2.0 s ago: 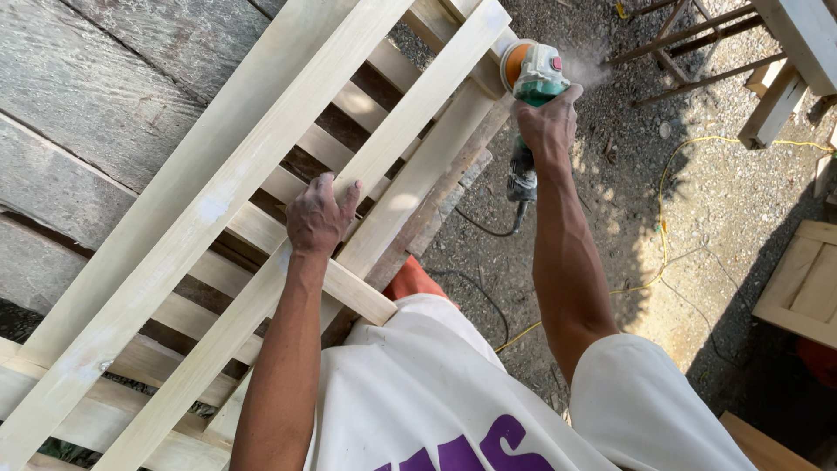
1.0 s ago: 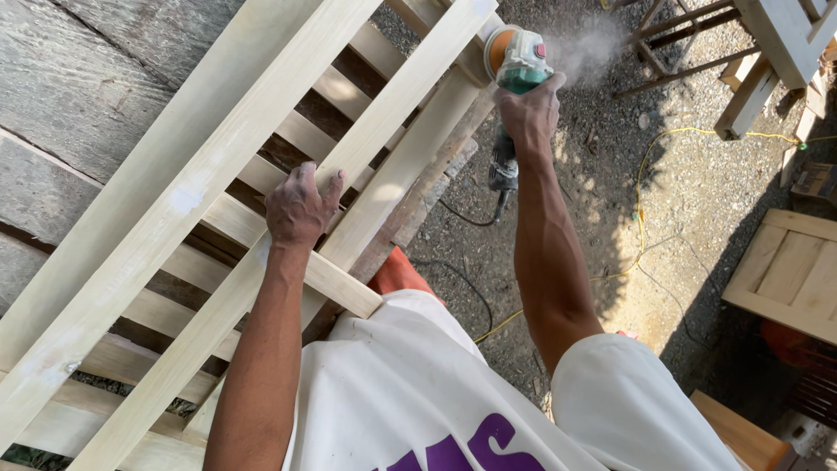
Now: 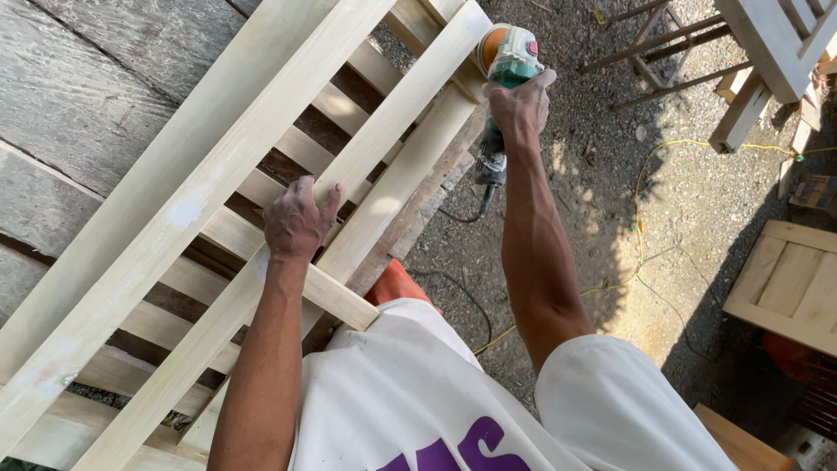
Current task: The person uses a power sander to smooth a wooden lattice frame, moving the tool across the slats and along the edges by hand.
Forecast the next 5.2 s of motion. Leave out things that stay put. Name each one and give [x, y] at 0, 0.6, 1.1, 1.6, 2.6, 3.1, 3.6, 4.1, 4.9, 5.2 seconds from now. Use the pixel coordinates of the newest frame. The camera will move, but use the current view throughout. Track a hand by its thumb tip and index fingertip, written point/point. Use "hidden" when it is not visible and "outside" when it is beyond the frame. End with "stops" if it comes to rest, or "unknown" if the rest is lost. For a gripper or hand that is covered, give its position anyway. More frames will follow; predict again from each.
green angle grinder with orange sanding disc: [510, 71] [508, 68] [552, 119] [489, 146] [192, 364] [124, 435] outside outside outside outside
pale wooden frame with two rails and three crosspieces: [226, 232] [229, 230] [230, 231] [186, 198] [161, 207] [159, 213] [140, 251] [130, 295] [121, 306] [115, 318]
left hand: [339, 186]/[312, 184] [341, 182]/[315, 189] [340, 181]/[315, 178] [240, 284]/[187, 265] [100, 458]/[123, 457] [135, 468]/[156, 451] outside/[170, 455] outside/[178, 450] outside/[180, 449] outside/[177, 455]
right hand: [493, 94]/[538, 75] [494, 92]/[533, 72] [532, 137]/[577, 128] [470, 178]/[496, 130] [205, 396]/[187, 337] [160, 448]/[92, 427] outside outside outside outside

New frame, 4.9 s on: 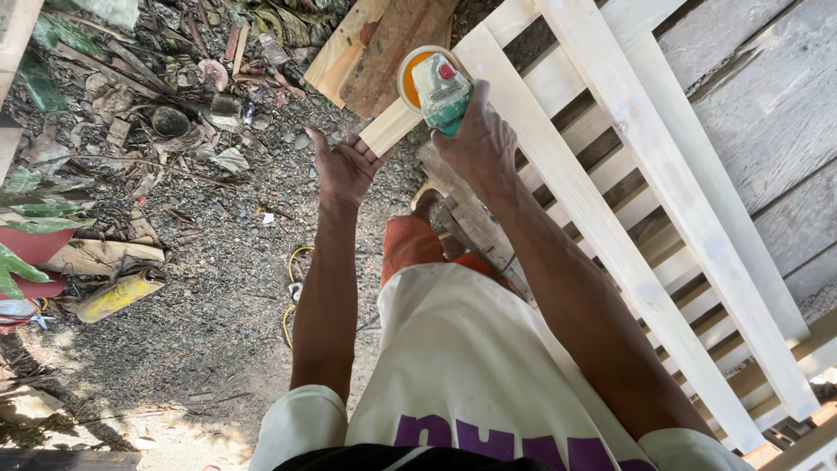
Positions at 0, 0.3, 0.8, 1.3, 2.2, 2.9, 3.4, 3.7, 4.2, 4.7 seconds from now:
green angle grinder with orange sanding disc: [443, 103] [410, 128] [441, 119] [490, 161] [648, 425] [583, 467] [564, 455] [540, 470] outside [560, 434]
pale wooden frame with two rails and three crosspieces: [679, 271] [676, 267] [677, 266] [691, 268] [684, 284] [753, 238] [713, 171] [627, 218] [588, 208] [608, 255]
left hand: [307, 130]/[372, 123] [305, 130]/[373, 122] [303, 127]/[369, 117] [398, 101]/[387, 99] [591, 266]/[632, 238] [715, 212]/[737, 187] [712, 155]/[741, 127] [651, 196]/[656, 173] [611, 183]/[612, 161] [618, 225]/[648, 207]
right hand: [438, 134]/[471, 93] [411, 158]/[435, 119] [438, 151]/[468, 108] [473, 190]/[522, 144] [649, 415]/[658, 433] [589, 458]/outside [578, 447]/[571, 463] [555, 461]/outside [538, 466]/outside [554, 418]/[557, 444]

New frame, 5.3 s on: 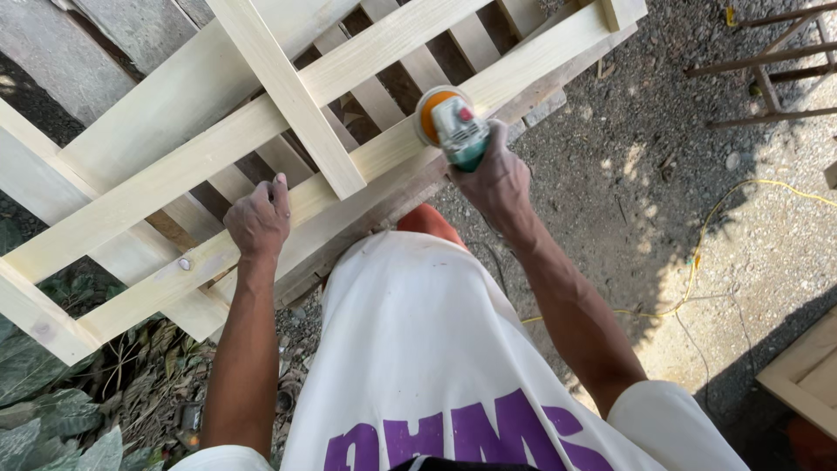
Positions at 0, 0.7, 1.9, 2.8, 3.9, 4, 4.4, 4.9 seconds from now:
green angle grinder with orange sanding disc: [460, 139] [399, 145] [360, 155] [545, 93] [482, 123] [444, 138] [399, 83] [375, 78]
pale wooden frame with two rails and three crosspieces: [318, 137] [319, 139] [297, 132] [311, 143] stops
left hand: [280, 181]/[275, 205] [279, 171]/[273, 195] [291, 161]/[289, 176] [321, 170]/[309, 182] [322, 174]/[306, 194] [323, 175]/[307, 193] [321, 177]/[302, 196] [322, 178]/[302, 188]
right hand: [455, 163]/[488, 133] [397, 173]/[426, 132] [361, 182]/[389, 149] [528, 119]/[568, 94] [471, 151]/[509, 123] [434, 165]/[469, 132] [395, 114]/[423, 78] [372, 111]/[402, 73]

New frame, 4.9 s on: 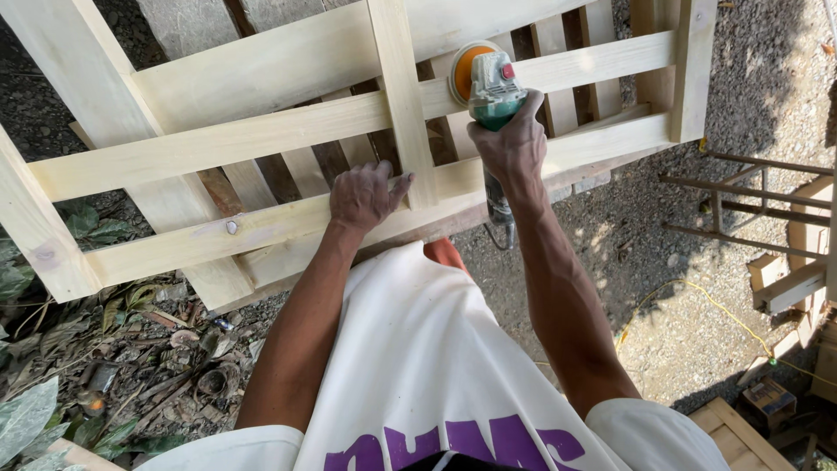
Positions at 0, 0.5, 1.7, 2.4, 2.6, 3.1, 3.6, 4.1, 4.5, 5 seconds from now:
green angle grinder with orange sanding disc: [493, 97] [458, 110] [649, 56] [618, 83] [536, 120] [436, 211] [425, 88] outside [418, 17] [412, 56]
left hand: [411, 176]/[383, 179] [408, 172]/[380, 183] [409, 176]/[381, 185] [405, 164]/[388, 175] [386, 165]/[376, 174] [310, 176]/[298, 190] stops
right hand: [478, 126]/[520, 101] [445, 137]/[485, 115] [628, 86]/[672, 66] [595, 108]/[641, 86] [517, 147]/[558, 122] [438, 230]/[453, 192] [430, 122]/[449, 73] [433, 11]/outside [431, 58]/outside [421, 99]/[434, 41]

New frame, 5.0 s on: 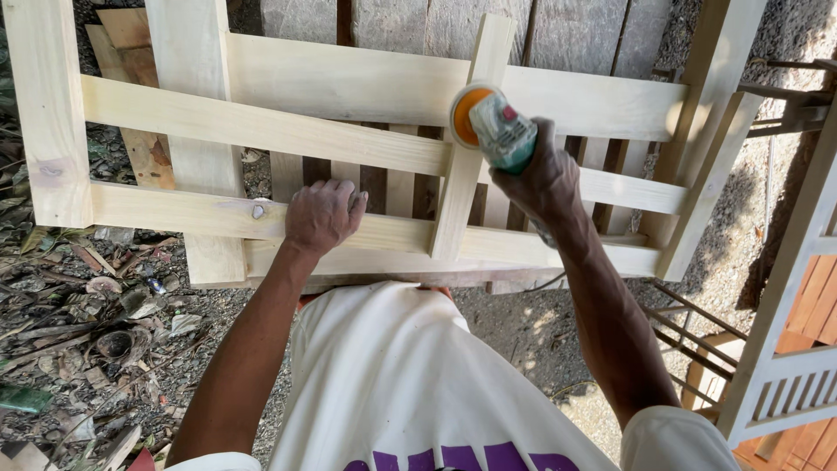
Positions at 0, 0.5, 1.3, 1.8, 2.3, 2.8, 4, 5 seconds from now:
green angle grinder with orange sanding disc: [502, 135] [540, 73] [501, 302] [514, 233] [412, 210] [428, 205] [300, 180] [514, 199]
pale wooden frame with two rails and three crosspieces: [456, 200] [457, 206] [473, 208] [549, 214] [549, 221] [548, 221] [560, 215] [556, 217]
left hand: [363, 197]/[346, 202] [363, 203]/[349, 200] [133, 203]/[77, 212] [232, 213]/[156, 186] [194, 159]/[161, 134] [200, 162]/[168, 140] [216, 195]/[207, 168] [221, 201]/[200, 173]
right hand: [495, 171]/[527, 132] [528, 109]/[569, 63] [480, 322]/[523, 294] [492, 257]/[535, 240] [406, 238]/[442, 215] [421, 232]/[456, 215] [304, 214]/[333, 180] [496, 214]/[532, 207]

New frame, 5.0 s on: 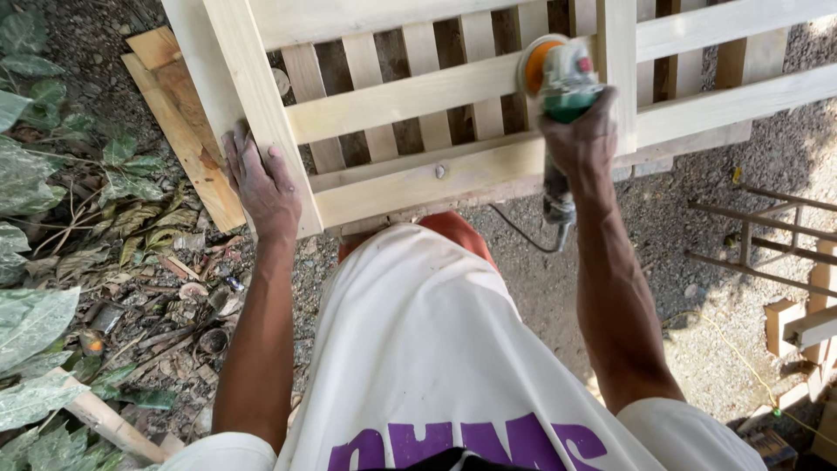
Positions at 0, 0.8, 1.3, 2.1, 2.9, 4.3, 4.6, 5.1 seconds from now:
green angle grinder with orange sanding disc: [566, 88] [478, 160] [467, 162] [447, 169] [454, 168] [539, 139] [455, 147] [478, 144]
pale wooden frame with two rails and three crosspieces: [619, 89] [616, 63] [621, 61] [619, 67] [624, 72] [621, 74] [626, 85] [616, 90]
left hand: [273, 147]/[251, 128] [288, 131]/[234, 119] [290, 126]/[237, 115] [295, 126]/[245, 116] [290, 123]/[240, 110] [288, 124]/[239, 108] [291, 125]/[245, 111] [280, 133]/[238, 120]
right hand: [548, 111]/[588, 92] [473, 186]/[507, 156] [472, 191]/[498, 159] [455, 199]/[478, 165] [456, 193]/[483, 161] [531, 168]/[570, 145] [458, 176]/[486, 149] [481, 166]/[508, 147]

